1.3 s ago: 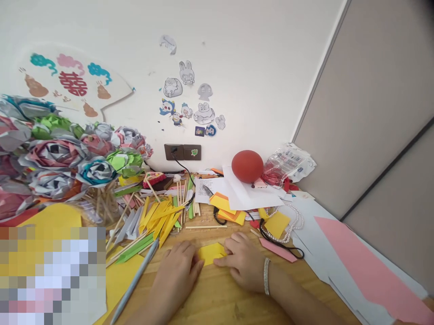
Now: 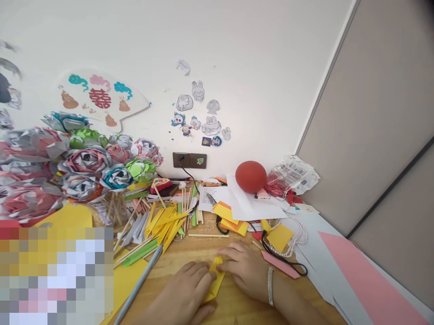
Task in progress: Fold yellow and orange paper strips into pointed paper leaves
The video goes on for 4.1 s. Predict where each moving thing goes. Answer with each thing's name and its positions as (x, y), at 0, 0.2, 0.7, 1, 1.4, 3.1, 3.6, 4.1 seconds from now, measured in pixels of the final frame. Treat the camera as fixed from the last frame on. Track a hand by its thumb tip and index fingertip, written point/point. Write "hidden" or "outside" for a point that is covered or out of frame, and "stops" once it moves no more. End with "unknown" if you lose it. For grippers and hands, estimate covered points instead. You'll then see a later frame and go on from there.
yellow folded paper leaf: (215, 278) (216, 270) (209, 271) (209, 271) (209, 268) (211, 265) stops
left hand: (209, 302)/(216, 287) (201, 286)/(214, 273) (194, 276)/(195, 283) (194, 272)/(192, 286) (193, 269)/(194, 279) (199, 272)/(202, 277) (199, 264)/(200, 275) (198, 259)/(199, 265)
right hand: (229, 268)/(216, 269) (226, 269)/(217, 265) (221, 273)/(223, 271) (218, 269)/(224, 273) (218, 271)/(222, 273) (223, 271)/(217, 271) (218, 262)/(220, 266) (216, 265)/(220, 259)

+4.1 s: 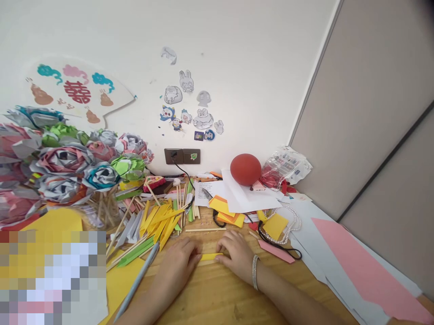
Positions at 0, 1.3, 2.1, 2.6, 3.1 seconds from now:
yellow paper strip: (220, 205) (220, 205) (224, 213) (231, 216) (229, 221)
stack of yellow paper strips: hidden hidden (225, 214) (231, 219) (230, 224)
left hand: (196, 254)/(198, 259) (193, 268)/(194, 278) (178, 241)/(177, 238) (184, 254)/(185, 262) (186, 255)/(187, 267)
right hand: (215, 258)/(218, 251) (220, 260)/(212, 263) (237, 232)/(232, 221) (243, 223)/(238, 226) (243, 226)/(240, 233)

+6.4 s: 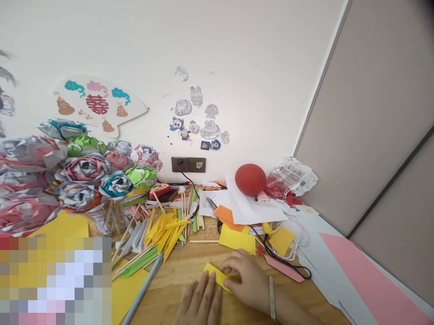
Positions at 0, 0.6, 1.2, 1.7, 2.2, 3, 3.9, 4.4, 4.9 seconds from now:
yellow paper strip: (218, 277) (219, 277) (219, 277) (219, 276) (222, 276) (221, 278) (217, 293) (219, 285) (218, 282)
left hand: (219, 312)/(220, 289) (222, 324)/(221, 289) (216, 322)/(223, 289) (216, 324)/(219, 287) outside/(222, 287) (210, 289)/(216, 271) (220, 314)/(218, 302) (219, 308)/(220, 323) (212, 300)/(215, 309)
right hand: (227, 282)/(220, 275) (227, 280)/(222, 274) (226, 281)/(221, 274) (222, 282)/(215, 286) (259, 284)/(244, 299) (250, 272)/(236, 282) (228, 308)/(224, 311) (229, 305)/(231, 305) (221, 305)/(225, 296)

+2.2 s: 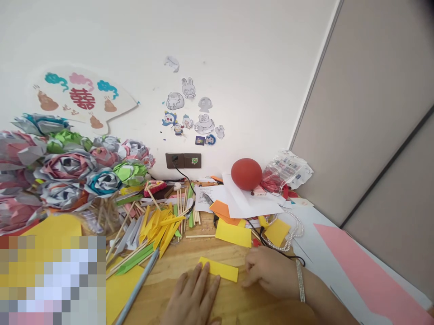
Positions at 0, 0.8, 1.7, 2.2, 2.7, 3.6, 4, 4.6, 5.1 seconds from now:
yellow paper strip: (218, 269) (217, 271) (213, 285) (215, 278) (214, 275) stops
left hand: (214, 319)/(219, 279) (206, 283)/(212, 265) (216, 305)/(214, 294) (214, 300)/(216, 314) (208, 293)/(211, 301) (218, 290)/(213, 294) stops
right hand: (254, 275)/(240, 290) (245, 264)/(231, 275) (224, 299)/(220, 302) (225, 297)/(227, 296) (217, 296)/(222, 288) (223, 288)/(224, 288) (226, 293)/(230, 299) (231, 303)/(229, 303) (229, 321)/(227, 318)

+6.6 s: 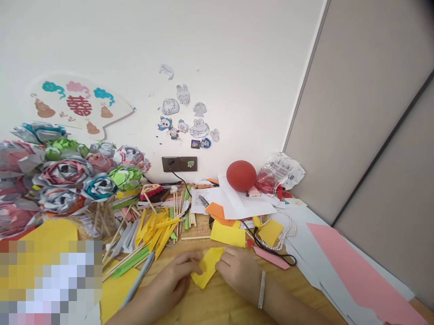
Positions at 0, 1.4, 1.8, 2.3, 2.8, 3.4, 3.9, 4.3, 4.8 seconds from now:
yellow paper strip: (207, 267) (207, 286) (208, 283) (208, 282) (209, 282) (210, 282) (208, 281) (213, 269) (210, 268)
left hand: (183, 278)/(203, 278) (201, 303)/(204, 316) (201, 295)/(202, 307) (206, 299)/(202, 301) (206, 299)/(202, 301) (205, 299)/(203, 300) (191, 271)/(195, 268) (194, 277)/(205, 277) (194, 272)/(197, 284)
right hand: (218, 266)/(221, 273) (213, 311)/(213, 305) (211, 304)/(213, 297) (212, 295)/(216, 295) outside/(212, 324) (220, 316)/(210, 321) (224, 306)/(214, 316) (223, 287)/(229, 276) (220, 275)/(225, 272)

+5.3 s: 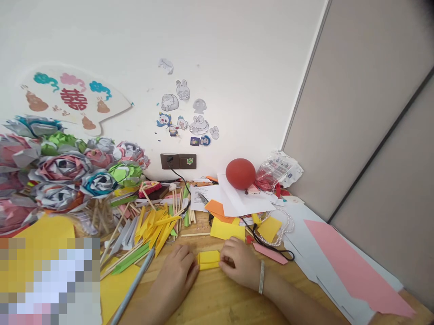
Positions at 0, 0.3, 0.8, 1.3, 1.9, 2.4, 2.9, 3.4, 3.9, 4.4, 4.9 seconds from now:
yellow paper strip: (210, 259) (210, 259) (207, 260) (201, 258) (205, 260) (204, 254) (211, 272) (205, 263) stops
left hand: (196, 262)/(196, 271) (194, 262)/(195, 269) (187, 277)/(200, 273) (177, 278)/(190, 280) (177, 281)/(194, 277) (184, 276)/(198, 264) (199, 303)/(208, 299) (188, 267)/(191, 268) (191, 271)/(191, 282) (192, 266)/(193, 274) (192, 266)/(193, 274)
right hand: (221, 262)/(223, 264) (222, 261)/(224, 262) (221, 261)/(223, 260) (226, 267)/(213, 269) (229, 271)/(213, 267) (217, 276)/(211, 269) (224, 263)/(212, 261) (217, 264)/(218, 260) (216, 266)/(219, 267) (221, 260)/(221, 263) (219, 260)/(221, 261)

